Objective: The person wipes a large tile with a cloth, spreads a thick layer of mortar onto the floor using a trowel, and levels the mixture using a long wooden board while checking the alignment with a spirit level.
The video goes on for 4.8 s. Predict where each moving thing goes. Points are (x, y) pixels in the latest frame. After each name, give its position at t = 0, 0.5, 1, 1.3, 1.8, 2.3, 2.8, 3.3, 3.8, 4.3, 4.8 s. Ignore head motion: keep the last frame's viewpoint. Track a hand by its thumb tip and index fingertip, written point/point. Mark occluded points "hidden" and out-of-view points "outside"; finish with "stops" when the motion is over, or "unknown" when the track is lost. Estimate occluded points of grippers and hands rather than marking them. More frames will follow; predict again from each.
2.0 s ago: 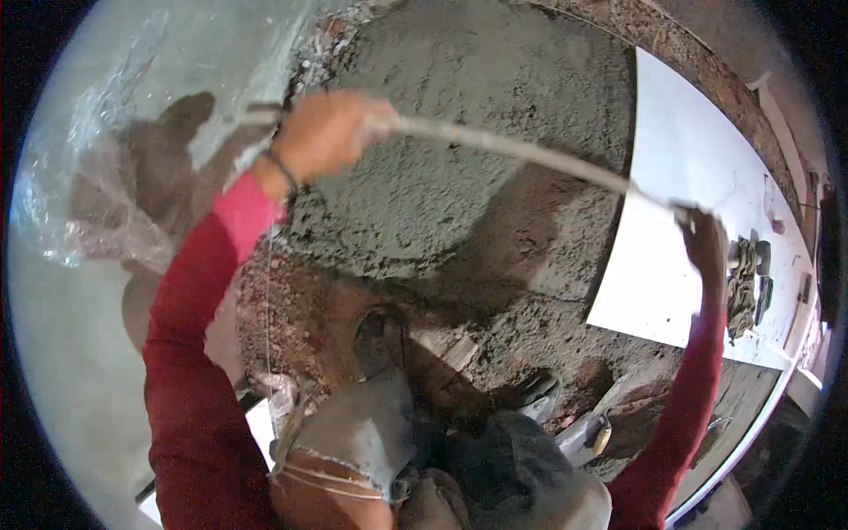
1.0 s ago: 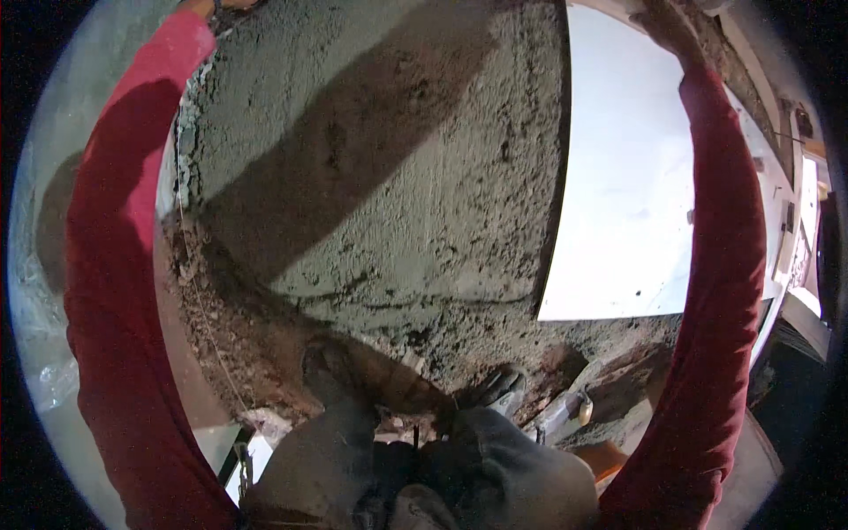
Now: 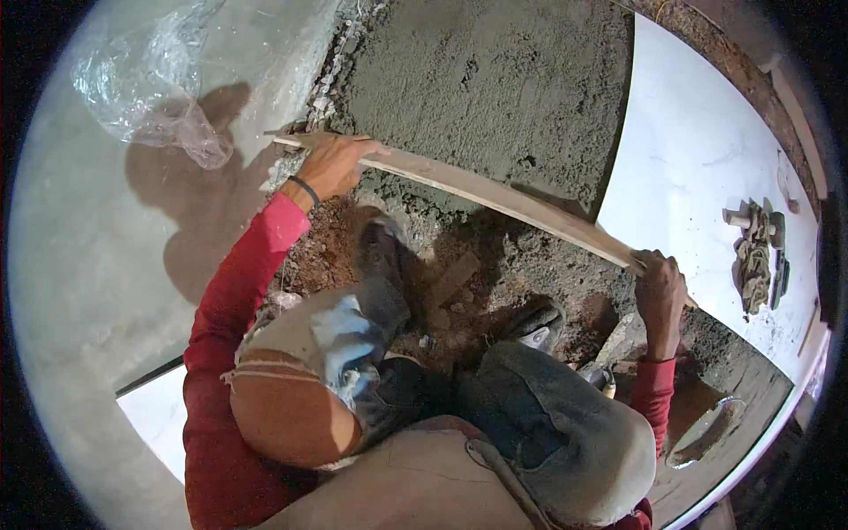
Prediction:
long wooden board: (493, 196) (498, 202) (490, 203) (488, 193) (546, 83) (468, 52) (363, 77) (359, 72) (345, 62) (319, 58) (386, 28)
steel trowel with wooden handle: (617, 347) (617, 347) (617, 347) (617, 347) (614, 348) (565, 261) (429, 188) (433, 186) (386, 176) (504, 191) (549, 203)
left hand: (357, 168)/(384, 152) (358, 168)/(379, 159) (358, 172)/(380, 162) (336, 165)/(364, 151) (281, 118)/(287, 93) (267, 153)/(253, 123) (232, 205)/(222, 188) (223, 212)/(210, 197) (229, 182)/(214, 163) (221, 178)/(207, 159) (247, 148)/(238, 115)
right hand: (648, 271)/(642, 254) (649, 267)/(638, 255) (647, 268)/(640, 254) (669, 302)/(698, 293) (601, 378)/(621, 378) (567, 314)/(574, 307) (426, 248)/(428, 231) (454, 242)/(456, 232) (411, 232)/(406, 214) (505, 251)/(516, 239) (542, 252)/(551, 254)

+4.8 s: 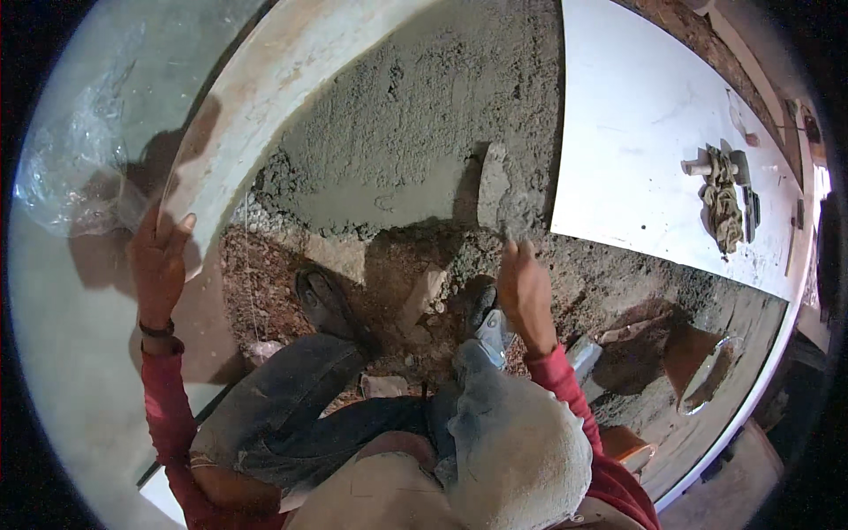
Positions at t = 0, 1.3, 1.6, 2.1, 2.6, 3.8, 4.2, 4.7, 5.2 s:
long wooden board: (298, 56) (230, 69) (225, 76) (213, 79) (255, 50) outside outside outside hidden
steel trowel with wooden handle: (502, 199) (516, 166) (400, 188) (323, 215) (487, 87) (391, 84) (388, 17) outside hidden
left hand: (185, 220)/(167, 187) (165, 231)/(152, 211) (164, 218)/(152, 201) (168, 226)/(152, 207) (191, 166)/(186, 145) outside outside outside (193, 11)/(205, 6)
right hand: (506, 249)/(515, 248) (513, 208)/(518, 213) (427, 238)/(429, 227) (380, 243)/(363, 230) (525, 177)/(532, 165) (472, 72)/(469, 48) (486, 57)/(490, 31) (488, 51)/(485, 25) unknown

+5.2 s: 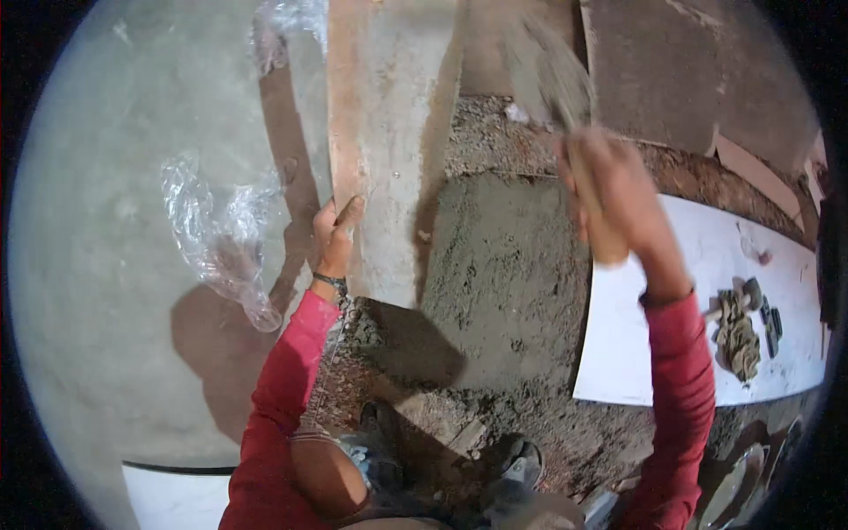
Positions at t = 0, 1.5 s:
long wooden board: (395, 113) (150, 402)
steel trowel with wooden handle: (554, 95) (505, 269)
left hand: (359, 199)/(360, 192) (249, 431)/(235, 427)
right hand: (575, 148)/(566, 165) (514, 313)/(520, 295)

